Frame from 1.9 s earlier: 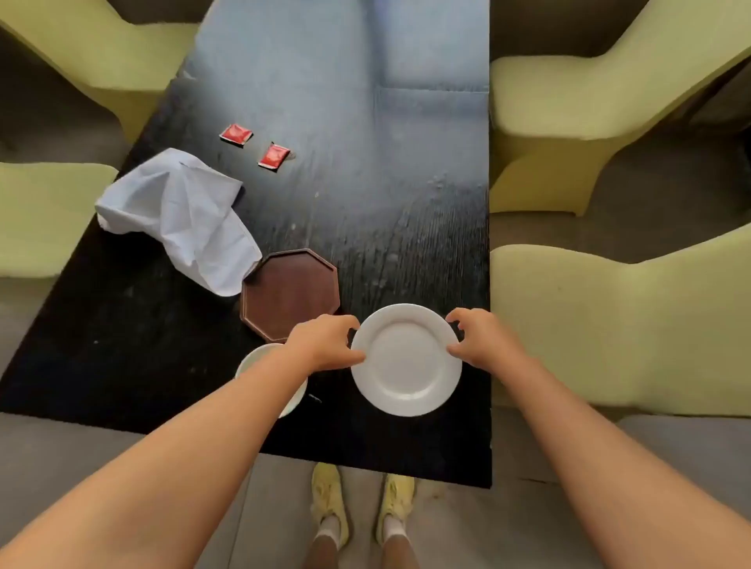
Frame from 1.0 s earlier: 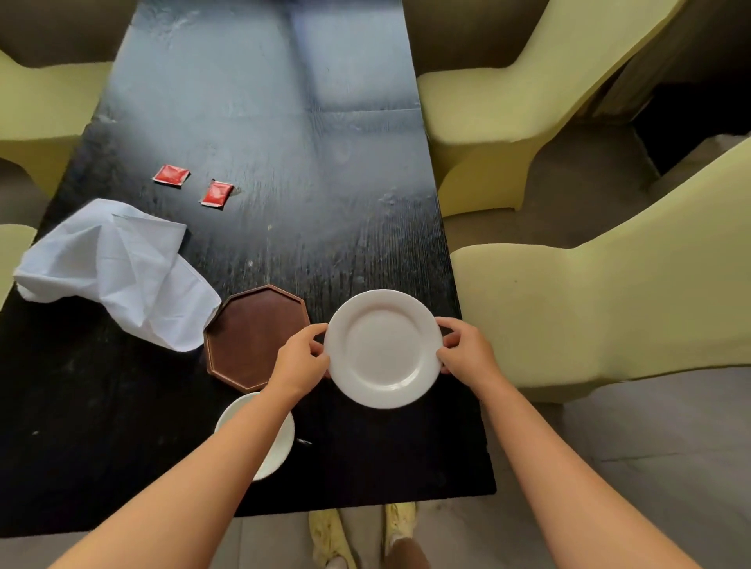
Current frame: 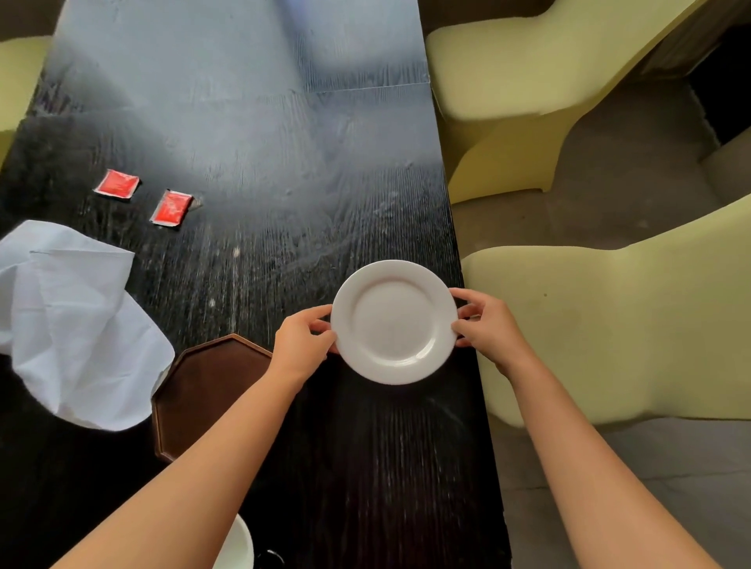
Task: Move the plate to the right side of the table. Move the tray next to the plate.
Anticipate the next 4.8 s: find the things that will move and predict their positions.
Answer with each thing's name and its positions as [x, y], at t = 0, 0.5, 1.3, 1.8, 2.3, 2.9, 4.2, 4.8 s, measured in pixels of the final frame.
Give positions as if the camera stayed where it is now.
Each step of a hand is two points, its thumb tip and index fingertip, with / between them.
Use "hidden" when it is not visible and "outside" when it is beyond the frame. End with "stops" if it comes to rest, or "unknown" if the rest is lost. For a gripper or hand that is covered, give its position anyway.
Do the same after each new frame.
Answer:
brown octagonal tray: [216, 399] [216, 399] [216, 399] [216, 399] [218, 404] [221, 365] [382, 195] [383, 205]
left hand: [329, 337]/[346, 304] [325, 343]/[339, 309] [257, 362]/[255, 329] [174, 456]/[167, 414] [168, 443]/[162, 404] [155, 398]/[148, 372] [331, 213]/[335, 189] [330, 217]/[338, 196]
right hand: [458, 326]/[445, 289] [451, 331]/[440, 294] [357, 331]/[366, 295] [274, 432]/[266, 385] [277, 404]/[265, 375] [288, 360]/[266, 324] [438, 202]/[435, 182] [442, 213]/[432, 198]

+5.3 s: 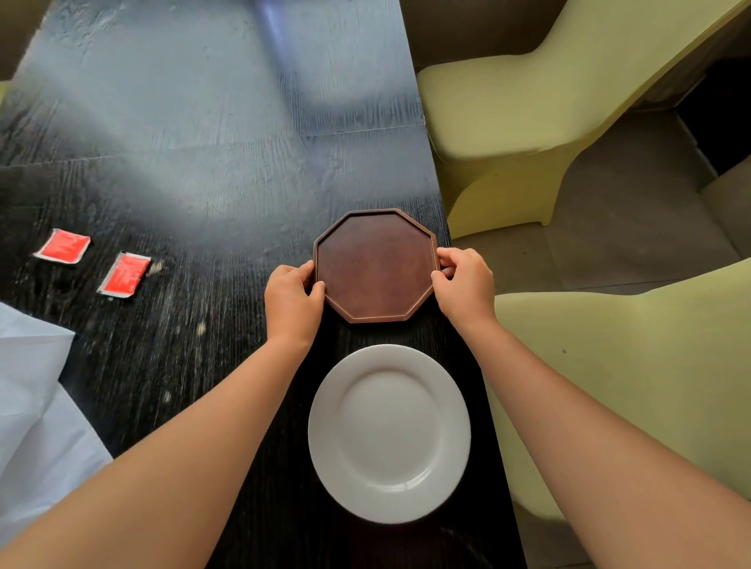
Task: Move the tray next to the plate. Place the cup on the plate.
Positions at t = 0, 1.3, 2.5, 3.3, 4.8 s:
black and white cup: outside outside outside [376, 449] [390, 433]
left hand: [318, 279]/[310, 258] outside outside [338, 486]/[327, 428] [353, 471]/[340, 407]
right hand: [441, 270]/[434, 253] outside outside [401, 511]/[429, 434] [407, 491]/[437, 430]

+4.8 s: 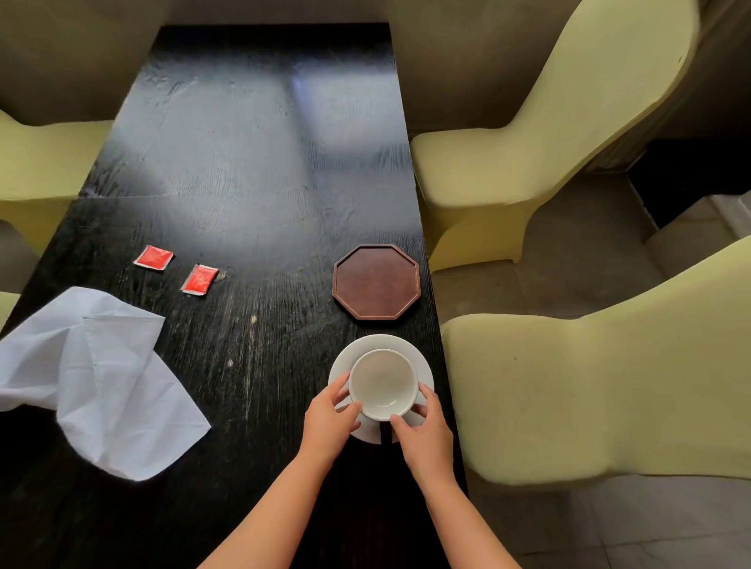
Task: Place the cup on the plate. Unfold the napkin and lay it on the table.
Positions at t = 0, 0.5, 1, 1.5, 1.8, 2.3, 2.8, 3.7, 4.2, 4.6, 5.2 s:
white cloth napkin: [100, 375] [100, 375] [100, 375] [100, 375] [100, 375] [99, 373] [103, 378] outside outside outside outside
left hand: [359, 402]/[351, 367] [332, 388]/[320, 365] [52, 496]/[63, 455] outside outside [42, 392]/[83, 353] [56, 402]/[79, 405] outside outside outside outside
right hand: [391, 414]/[412, 382] [377, 385]/[381, 367] [144, 445]/[162, 392] outside [18, 496]/[45, 452] [91, 445]/[131, 412] [113, 440]/[106, 432] outside outside outside outside

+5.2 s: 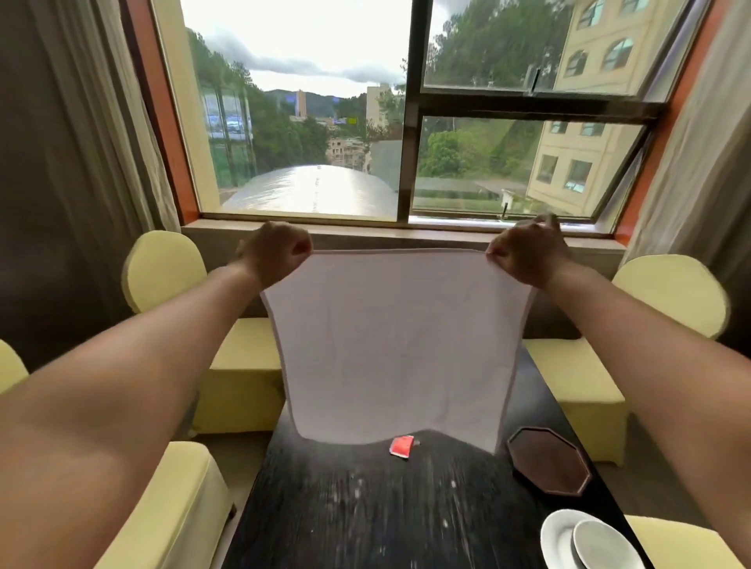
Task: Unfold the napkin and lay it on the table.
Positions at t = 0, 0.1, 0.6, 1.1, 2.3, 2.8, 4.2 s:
white cloth napkin: [397, 344] [396, 320] [387, 433] outside outside outside outside
left hand: [304, 249]/[305, 254] [301, 230]/[302, 234] [285, 460]/[287, 461] outside outside outside outside
right hand: [489, 242]/[489, 251] [498, 226]/[502, 236] [504, 440]/[499, 445] outside outside outside outside

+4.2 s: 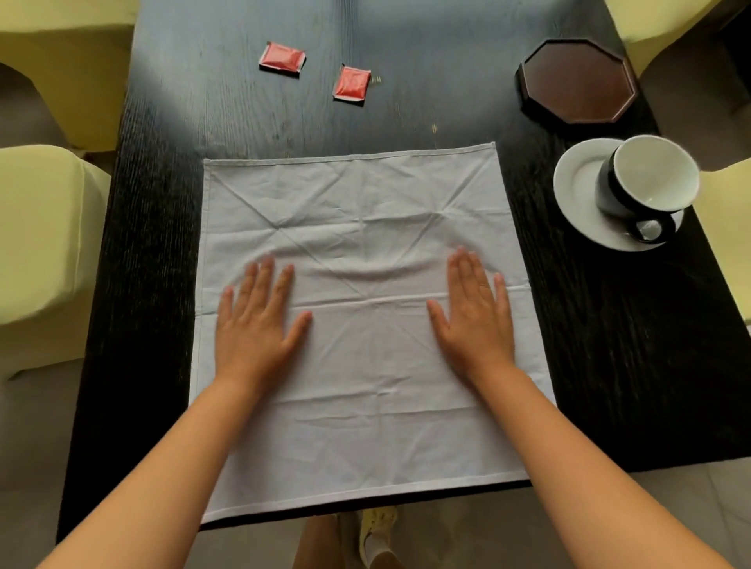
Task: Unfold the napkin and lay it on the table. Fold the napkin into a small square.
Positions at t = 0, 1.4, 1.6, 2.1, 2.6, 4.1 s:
white cloth napkin: [370, 305] [369, 305] [369, 305] [369, 305] [367, 317] [362, 249]
left hand: [307, 312]/[286, 264] [248, 197]/[218, 164] [263, 245]/[236, 209] [289, 518]/[276, 439] [226, 531]/[225, 523] [195, 175]/[194, 180]
right hand: [432, 300]/[455, 257] [452, 181]/[477, 147] [456, 233]/[473, 196] [493, 465]/[486, 406] [542, 487]/[530, 470] [497, 158]/[492, 163]

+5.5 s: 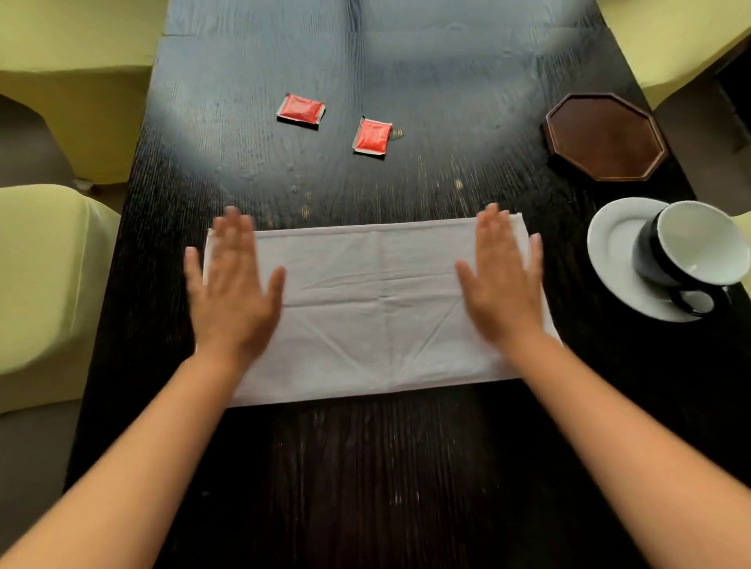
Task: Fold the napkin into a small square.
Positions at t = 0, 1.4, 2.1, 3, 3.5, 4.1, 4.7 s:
white cloth napkin: [380, 307] [383, 308] [389, 328] [398, 424] [390, 470] [346, 435] [303, 440]
left hand: [278, 266]/[239, 219] [196, 384]/[179, 381] [192, 420]/[184, 414] [441, 458]/[418, 397] [443, 361]/[449, 367] [315, 341]/[323, 340] [213, 367]/[222, 366]
right hand: [461, 262]/[487, 216] [572, 355]/[582, 354] [566, 389]/[573, 385] [611, 503]/[607, 489] [507, 497]/[498, 484] [278, 509]/[280, 483] [188, 552]/[185, 547]

